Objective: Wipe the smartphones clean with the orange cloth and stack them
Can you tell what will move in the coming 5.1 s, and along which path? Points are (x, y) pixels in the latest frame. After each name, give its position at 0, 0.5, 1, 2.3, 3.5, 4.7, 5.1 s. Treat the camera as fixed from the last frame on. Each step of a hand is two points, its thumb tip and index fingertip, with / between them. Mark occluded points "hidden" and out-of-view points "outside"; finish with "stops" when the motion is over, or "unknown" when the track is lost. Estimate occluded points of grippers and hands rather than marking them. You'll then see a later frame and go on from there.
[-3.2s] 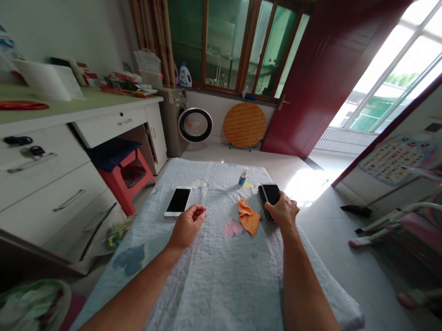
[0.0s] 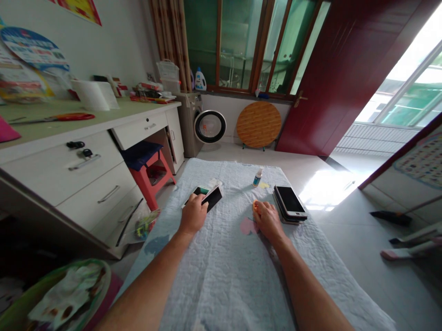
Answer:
white smartphone with black screen: (211, 200) (230, 216) (235, 218) (235, 218) (239, 217) stops
orange cloth: (256, 208) (254, 217) (254, 215) (253, 215) (244, 206) (246, 209) (252, 233)
left hand: (205, 202)/(207, 199) (227, 221)/(224, 209) (236, 233)/(232, 212) (237, 238)/(233, 218) (239, 236)/(238, 221) stops
right hand: (256, 210)/(253, 205) (254, 208)/(251, 210) (256, 209)/(250, 211) (254, 213)/(252, 213) (245, 206)/(240, 207) (246, 210)/(242, 211) (252, 232)/(246, 235)

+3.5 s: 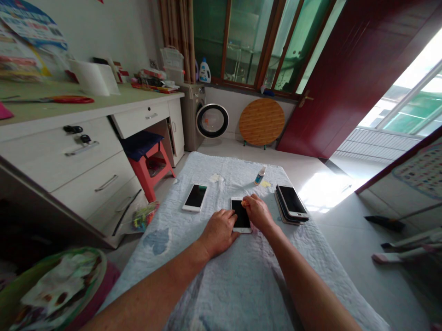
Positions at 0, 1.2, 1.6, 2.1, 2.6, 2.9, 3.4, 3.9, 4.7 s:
orange cloth: (245, 203) (246, 206) (252, 231) (243, 199) (236, 205) (236, 224) (238, 205) (233, 211) (241, 228)
left hand: (240, 233)/(239, 219) (238, 232)/(239, 218) (238, 232)/(239, 219) (239, 232)/(240, 220) (238, 231)/(239, 214) (237, 232)/(234, 205) (238, 233)/(237, 215) (237, 233)/(234, 208) (240, 231)/(238, 214)
right hand: (247, 204)/(242, 204) (248, 207)/(243, 208) (253, 230)/(247, 232) (245, 198)/(241, 199) (237, 205)/(232, 205) (238, 227)/(233, 229) (240, 204)/(235, 205) (235, 210)/(231, 214) (243, 228)/(239, 233)

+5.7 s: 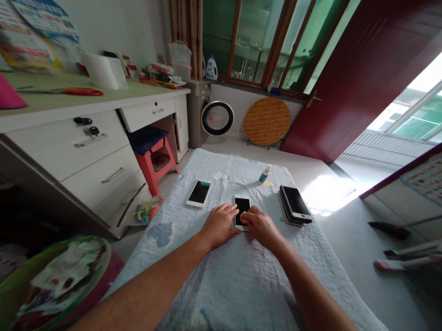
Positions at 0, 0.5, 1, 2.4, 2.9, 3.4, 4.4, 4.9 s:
orange cloth: (244, 220) (242, 209) (248, 194) (251, 202) (255, 224) (252, 211) (238, 192) (252, 206)
right hand: (246, 220)/(241, 223) (244, 209)/(239, 211) (249, 193)/(246, 196) (252, 200)/(251, 204) (256, 222)/(254, 228) (254, 211)/(252, 214) (239, 192)/(237, 194) (252, 204)/(252, 209)

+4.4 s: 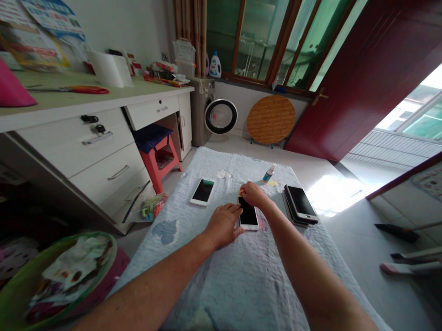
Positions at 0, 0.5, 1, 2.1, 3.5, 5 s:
orange cloth: (242, 191) (255, 206) (261, 227) (251, 225) (249, 226) (259, 221)
right hand: (243, 191)/(241, 193) (256, 204)/(256, 208) (264, 225)/(261, 231) (251, 226)/(247, 229) (250, 227)/(245, 230) (261, 224)/(255, 224)

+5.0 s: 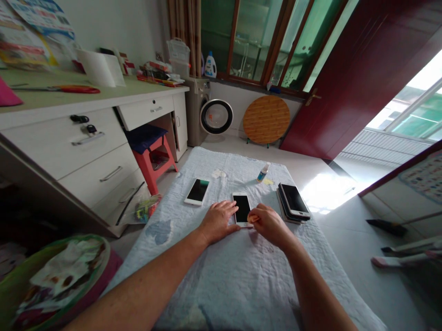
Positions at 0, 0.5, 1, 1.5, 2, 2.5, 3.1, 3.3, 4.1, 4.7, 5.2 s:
orange cloth: (253, 219) (241, 198) (248, 195) (251, 214) (250, 212) (250, 212) (250, 211) (249, 210) (245, 210) (248, 208) (250, 211)
left hand: (242, 228)/(240, 209) (240, 228)/(239, 209) (242, 230)/(238, 208) (239, 225)/(232, 211) (236, 222)/(231, 209) (235, 222)/(230, 209) (235, 220)/(233, 205) (236, 218)/(233, 204) (234, 219)/(230, 206) (237, 221)/(232, 205) (239, 221)/(237, 204)
right hand: (255, 222)/(249, 222) (242, 199)/(239, 200) (249, 196)/(246, 196) (251, 210)/(249, 214) (250, 211)/(248, 213) (250, 211)/(247, 213) (249, 211)/(246, 213) (249, 212)/(246, 213) (245, 213)/(242, 210) (249, 210)/(246, 212) (249, 207)/(246, 212)

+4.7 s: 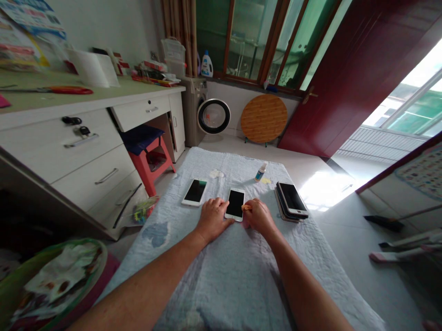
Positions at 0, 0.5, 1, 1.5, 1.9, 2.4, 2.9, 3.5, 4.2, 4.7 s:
orange cloth: (247, 208) (248, 210) (246, 198) (248, 208) (249, 220) (247, 197) (243, 193) (231, 188) (245, 203) (243, 219)
right hand: (247, 210)/(244, 212) (247, 207)/(245, 211) (246, 193)/(244, 198) (247, 204)/(245, 207) (248, 218)/(247, 222) (246, 192)/(246, 196) (242, 188)/(239, 189) (231, 187)/(230, 189) (245, 203)/(241, 201) (245, 221)/(241, 219)

